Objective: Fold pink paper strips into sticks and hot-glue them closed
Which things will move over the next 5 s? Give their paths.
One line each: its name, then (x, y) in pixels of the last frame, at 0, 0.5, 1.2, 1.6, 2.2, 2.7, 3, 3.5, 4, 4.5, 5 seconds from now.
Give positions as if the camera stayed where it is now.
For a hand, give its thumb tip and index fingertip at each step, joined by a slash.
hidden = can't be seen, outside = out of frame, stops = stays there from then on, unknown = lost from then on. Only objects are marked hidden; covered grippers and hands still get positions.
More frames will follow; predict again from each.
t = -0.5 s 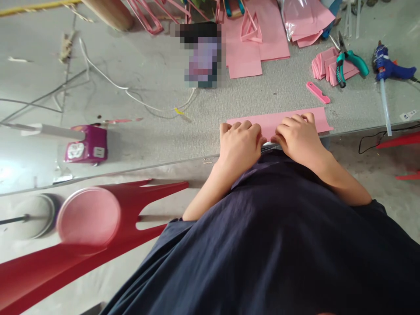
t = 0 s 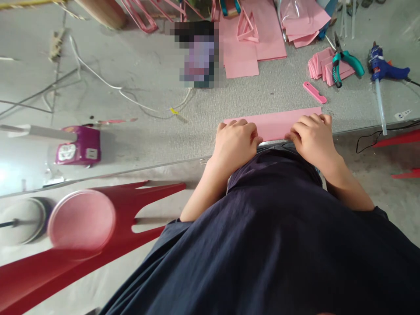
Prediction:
left hand: (256, 138)/(254, 140) (279, 133)/(277, 132) (267, 134)/(266, 137) (251, 135)/(253, 135) (248, 135)/(251, 136) (229, 136)/(234, 138) (229, 138)/(237, 142) (242, 145)/(244, 150) (242, 143)/(242, 146) (243, 141)/(239, 144) (240, 141)/(243, 137)
right hand: (289, 131)/(289, 136) (292, 131)/(293, 135) (315, 128)/(317, 135) (325, 126)/(325, 128) (266, 159)/(267, 132) (300, 148)/(304, 127) (287, 149)/(287, 133) (283, 138)/(282, 144) (284, 134)/(283, 139) (262, 150)/(249, 141) (264, 152)/(256, 137)

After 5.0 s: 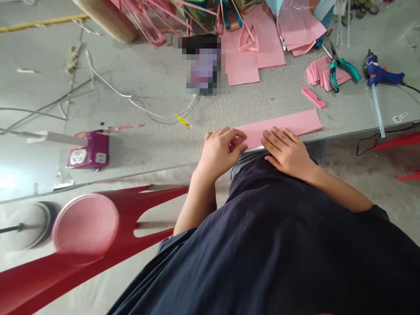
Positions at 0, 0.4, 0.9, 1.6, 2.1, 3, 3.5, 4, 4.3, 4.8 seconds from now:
left hand: (241, 145)/(244, 141) (241, 145)/(244, 142) (233, 145)/(239, 142) (248, 152)/(256, 150) (254, 146)/(256, 149) (254, 147)/(265, 146) (268, 154)/(269, 140) (270, 158)/(272, 141) (269, 157)/(270, 141) (244, 161)/(244, 145)
right hand: (265, 155)/(257, 141) (281, 149)/(277, 135) (304, 144)/(306, 128) (281, 145)/(278, 143) (284, 140)/(284, 145) (284, 135)/(282, 141) (284, 137)/(281, 140) (284, 142)/(281, 142) (301, 140)/(297, 140) (310, 139)/(304, 138)

